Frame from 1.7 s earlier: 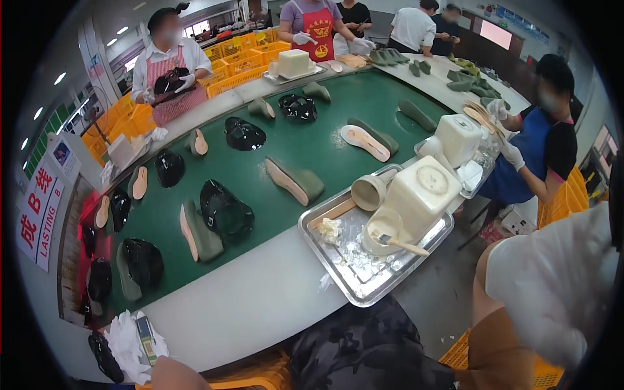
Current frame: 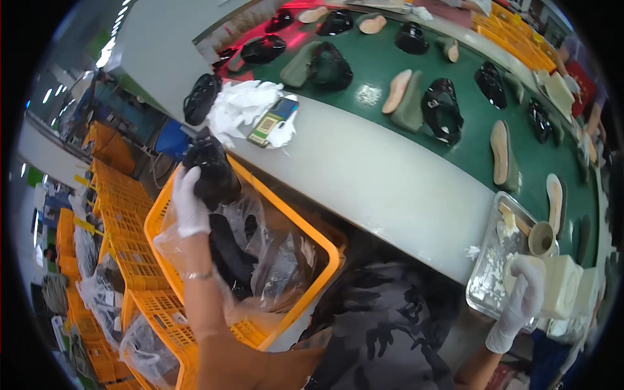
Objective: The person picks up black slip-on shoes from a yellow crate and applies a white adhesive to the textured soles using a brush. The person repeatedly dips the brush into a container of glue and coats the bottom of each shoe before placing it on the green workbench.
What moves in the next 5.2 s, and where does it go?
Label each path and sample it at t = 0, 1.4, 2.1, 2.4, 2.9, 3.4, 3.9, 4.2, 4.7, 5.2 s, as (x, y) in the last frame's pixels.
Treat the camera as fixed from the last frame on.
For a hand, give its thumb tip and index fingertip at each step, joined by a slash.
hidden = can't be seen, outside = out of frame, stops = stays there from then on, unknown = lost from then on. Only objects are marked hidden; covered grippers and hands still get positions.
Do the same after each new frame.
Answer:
stack of glossy black shoe uppers: (212, 171) (299, 150) (318, 140) stops
glossy black shoe upper with mesh lining: hidden hidden (313, 115) (423, 178) (420, 188) (415, 160) (462, 245) (460, 267) (457, 277) (461, 264)
wooden-handled glue brush: (514, 292) (514, 292) (514, 292) (514, 292) (519, 275) (524, 268) (539, 280) (538, 287) (524, 253) (530, 273)
left hand: (193, 170)/(193, 159) (252, 179)/(249, 176) (274, 129)/(271, 112) (396, 220)/(409, 213) (405, 196)/(420, 178) (413, 160)/(422, 154) (450, 249)/(466, 248) (458, 270)/(464, 275) (458, 278)/(463, 279) (462, 267)/(466, 263)
right hand: (518, 274)/(519, 264) (470, 276)/(473, 264) (497, 310)/(500, 303) (518, 313)/(522, 304) (520, 289)/(531, 274) (525, 273)/(534, 262) (549, 278)/(551, 269) (549, 266)/(553, 256) (535, 256)/(541, 251) (538, 269)/(539, 265)

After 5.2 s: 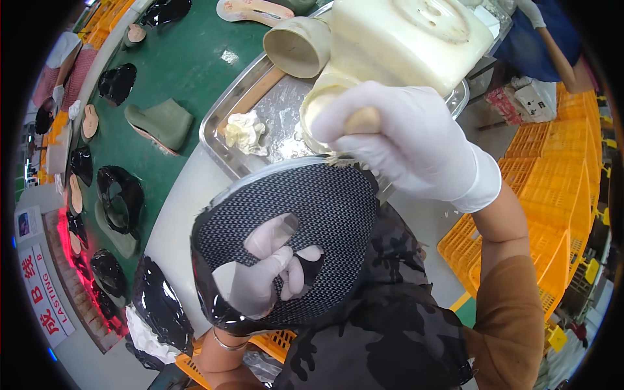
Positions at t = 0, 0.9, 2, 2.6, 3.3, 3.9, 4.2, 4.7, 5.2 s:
glossy black shoe upper with mesh lining: (285, 244) (275, 258) (251, 228) (258, 217) (266, 178) (244, 191) (252, 191) (266, 187) (264, 186)
wooden-handled glue brush: (353, 127) (347, 115) (377, 130) (369, 172) (353, 188) (379, 279) (407, 257) (401, 191) (387, 208)
left hand: (285, 253)/(294, 220) (272, 275)/(270, 233) (254, 250)/(218, 225) (219, 233)/(192, 194) (218, 215)/(172, 195) (195, 247)/(174, 201) (203, 245)/(176, 204) (215, 238)/(180, 207) (220, 242)/(180, 216)
right hand: (334, 143)/(332, 126) (365, 100)/(334, 87) (415, 95)/(408, 71) (375, 144)/(364, 116) (334, 200)/(340, 172) (402, 299)/(387, 255) (408, 279)/(410, 262) (377, 203)/(400, 183) (366, 217)/(379, 189)

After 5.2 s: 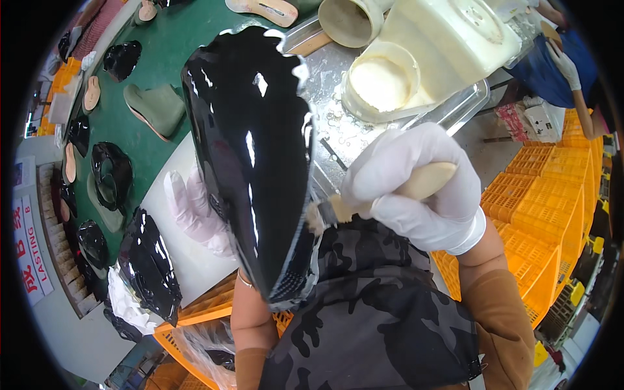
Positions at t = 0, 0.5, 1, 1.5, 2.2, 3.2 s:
glossy black shoe upper with mesh lining: (255, 161) (240, 195) (218, 168) (243, 169) (236, 161) (164, 108)
wooden-handled glue brush: (380, 197) (377, 131) (366, 176) (237, 273) (417, 70) (456, 9)
left hand: (203, 213)/(167, 182) (192, 198)/(189, 157) (187, 187)/(212, 149) (213, 179)/(249, 146) (202, 193)/(227, 144) (133, 102)/(139, 85)
right hand: (356, 201)/(373, 173) (402, 117)/(417, 94) (497, 158)/(448, 112) (260, 284)/(203, 267) (580, 163)/(545, 70) outside

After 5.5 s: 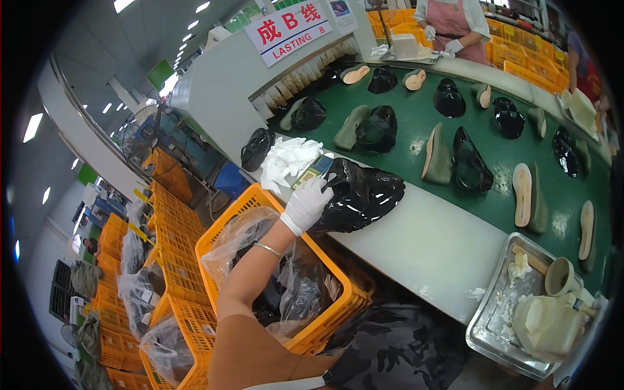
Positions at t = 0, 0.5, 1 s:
stack of glossy black shoe uppers: (357, 196) (358, 200) (379, 199)
left hand: (323, 197)/(328, 192) (322, 203)/(324, 202) (350, 200)/(353, 198)

